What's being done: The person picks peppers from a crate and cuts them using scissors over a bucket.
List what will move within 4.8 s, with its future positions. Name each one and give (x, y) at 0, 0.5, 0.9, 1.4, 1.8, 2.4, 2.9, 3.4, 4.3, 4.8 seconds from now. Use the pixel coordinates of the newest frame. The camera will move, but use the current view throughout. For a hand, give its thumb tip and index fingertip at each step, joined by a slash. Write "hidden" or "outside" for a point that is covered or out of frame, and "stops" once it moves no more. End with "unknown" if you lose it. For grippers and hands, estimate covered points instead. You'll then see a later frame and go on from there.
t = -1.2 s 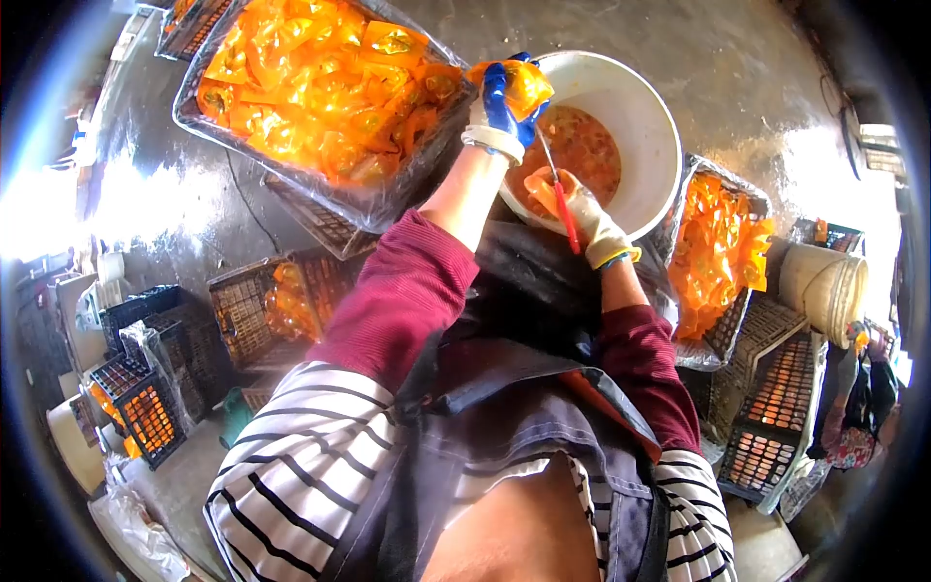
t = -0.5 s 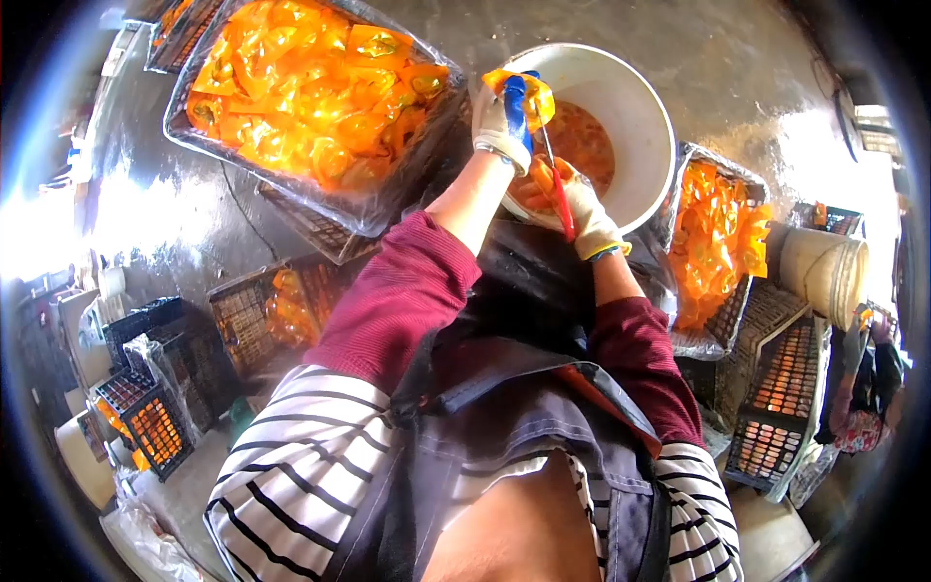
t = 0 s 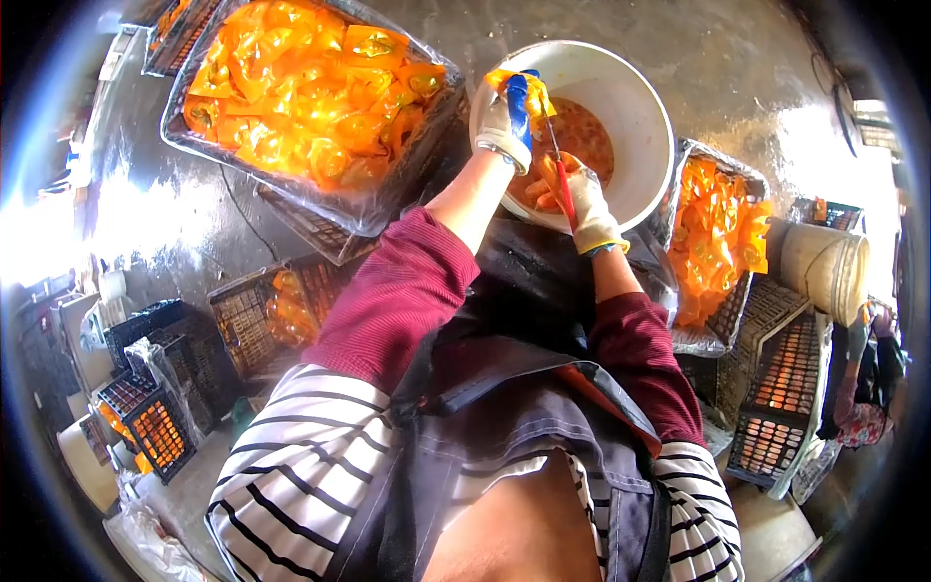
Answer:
red-handled scissors: (560, 166) (562, 166) (564, 161) (566, 167) (569, 164) (566, 170) (582, 165) (612, 164) (631, 148) (624, 143)
orange plastic pepper packet: (529, 96) (542, 111) (543, 106) (540, 118) (540, 109) (565, 113) (573, 97) (645, 94) hidden hidden
left hand: (526, 78)/(536, 77) (535, 90)/(531, 95) (553, 107)/(553, 106) (550, 123)/(543, 120) (536, 101)/(535, 102) (575, 111)/(570, 114) (499, 80)/(473, 51) (373, 141)/(364, 118) (278, 107)/(307, 86) (323, 91)/(337, 83)
right hand: (540, 164)/(540, 160) (540, 156)/(537, 155) (547, 159)/(549, 157) (545, 161)/(547, 160) (551, 155)/(540, 164) (558, 151)/(538, 158) (571, 138)/(544, 136) (632, 122)/(594, 114) (670, 126)/(633, 105) (636, 124)/(608, 112)

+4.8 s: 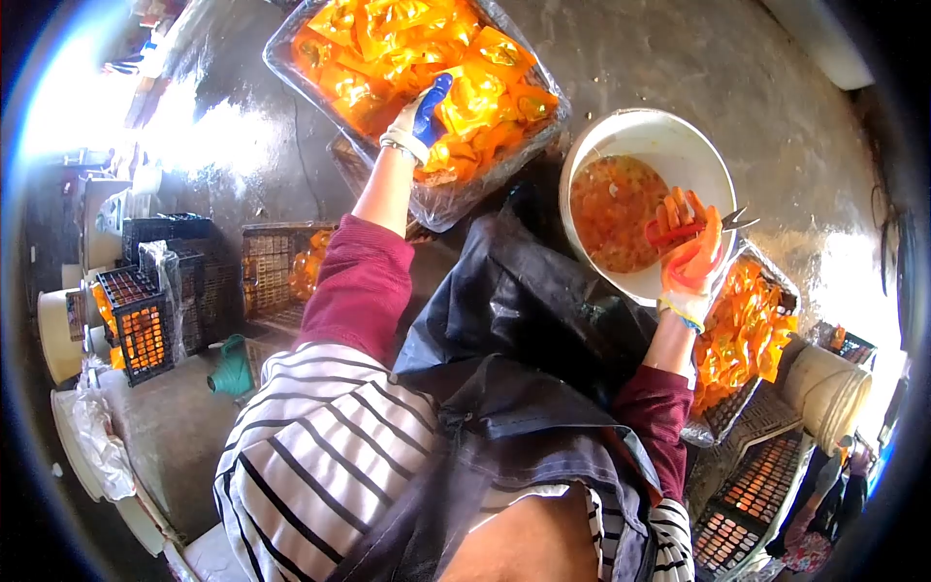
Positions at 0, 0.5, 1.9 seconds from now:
red-handled scissors: (698, 228) (690, 225) (606, 221)
left hand: (445, 78)/(457, 76) (464, 100)/(438, 85) (532, 66)/(541, 70)
right hand: (714, 216)/(692, 196) (696, 227)/(687, 199) (589, 219)/(590, 202)

